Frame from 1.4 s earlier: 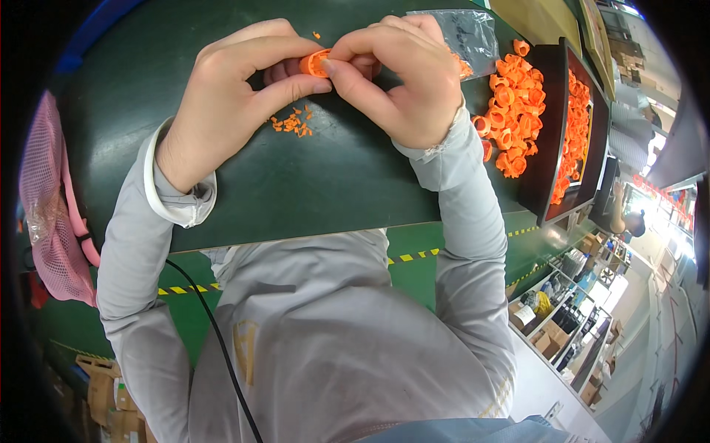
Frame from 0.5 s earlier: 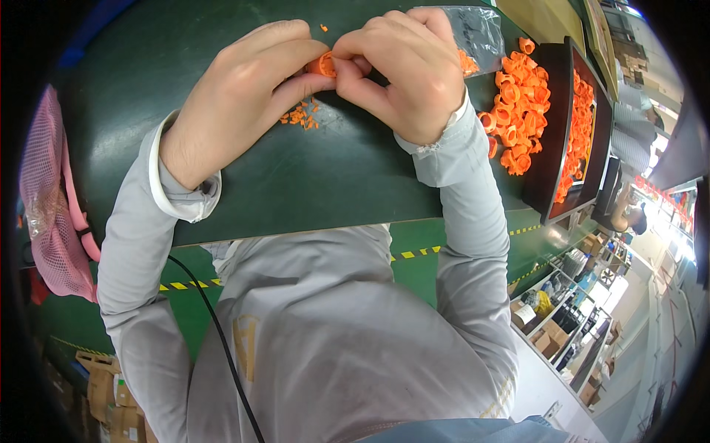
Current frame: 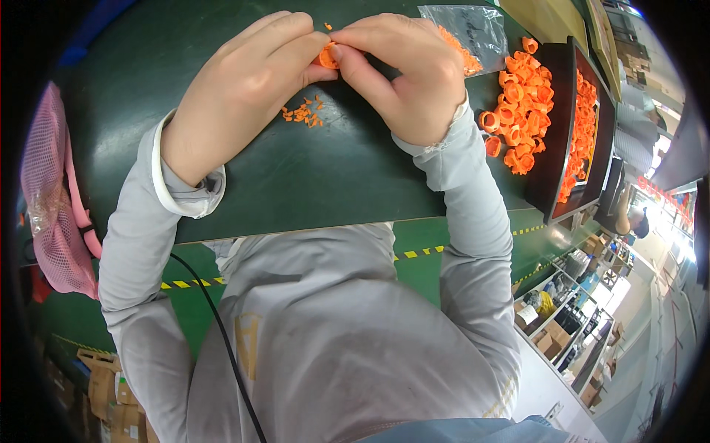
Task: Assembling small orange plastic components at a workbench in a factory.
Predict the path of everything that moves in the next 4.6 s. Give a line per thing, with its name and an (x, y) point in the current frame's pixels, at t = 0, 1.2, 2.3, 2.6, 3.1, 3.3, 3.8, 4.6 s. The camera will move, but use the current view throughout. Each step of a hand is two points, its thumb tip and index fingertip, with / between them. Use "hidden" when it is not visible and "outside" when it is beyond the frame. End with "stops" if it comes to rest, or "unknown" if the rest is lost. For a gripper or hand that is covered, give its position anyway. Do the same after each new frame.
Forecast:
orange plastic ring housing: (328, 55) (325, 79) (328, 84) (329, 82) (327, 56) (324, 55) (327, 52) (325, 61)
left hand: (318, 67)/(326, 41) (309, 73)/(304, 74) (313, 84)/(310, 82) (315, 84)/(309, 78) (310, 59)/(311, 51) (311, 59)/(311, 50) (316, 61)/(317, 51) (303, 53)/(310, 57)
right hand: (343, 56)/(338, 42) (342, 71)/(340, 42) (347, 63)/(340, 59) (344, 64)/(341, 59) (326, 66)/(331, 47) (329, 65)/(333, 47) (329, 67)/(336, 55) (322, 79)/(327, 49)

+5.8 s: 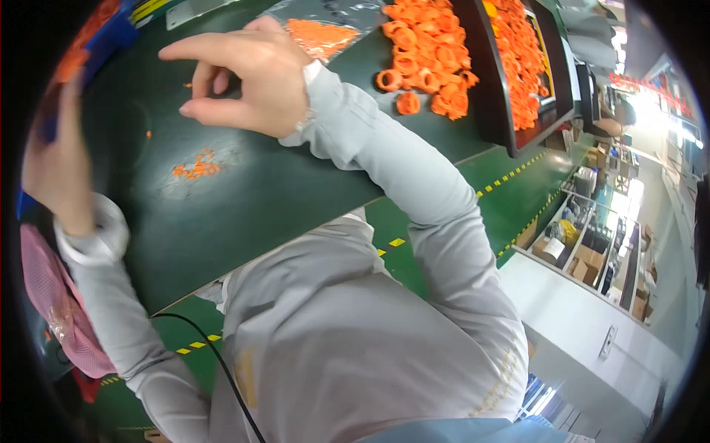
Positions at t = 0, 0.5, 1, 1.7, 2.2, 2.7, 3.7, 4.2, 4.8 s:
orange plastic ring housing: outside outside (176, 78) (136, 104) (116, 120) (133, 149) (153, 143) stops
right hand: (194, 114)/(170, 73) outside (220, 66)/(199, 44) (215, 75)/(205, 67) (197, 76)/(195, 68) (199, 83)/(185, 71) (188, 116)/(182, 110) (193, 108)/(183, 108) (187, 102)/(177, 103)

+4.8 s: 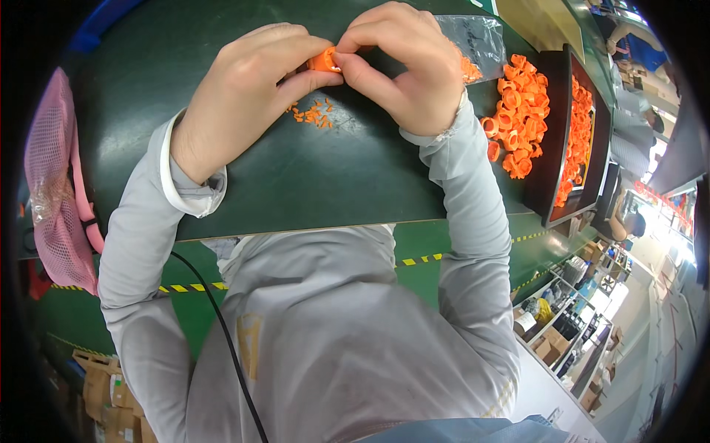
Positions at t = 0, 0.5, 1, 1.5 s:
orange plastic ring housing: (325, 61) (325, 55) (324, 67) (325, 75)
left hand: (328, 77)/(327, 53) (327, 72)/(328, 47) (316, 65)/(319, 59) (312, 74)/(309, 71)
right hand: (350, 45)/(350, 39) (334, 58)/(335, 39) (341, 56)/(334, 39) (345, 62)/(337, 48)

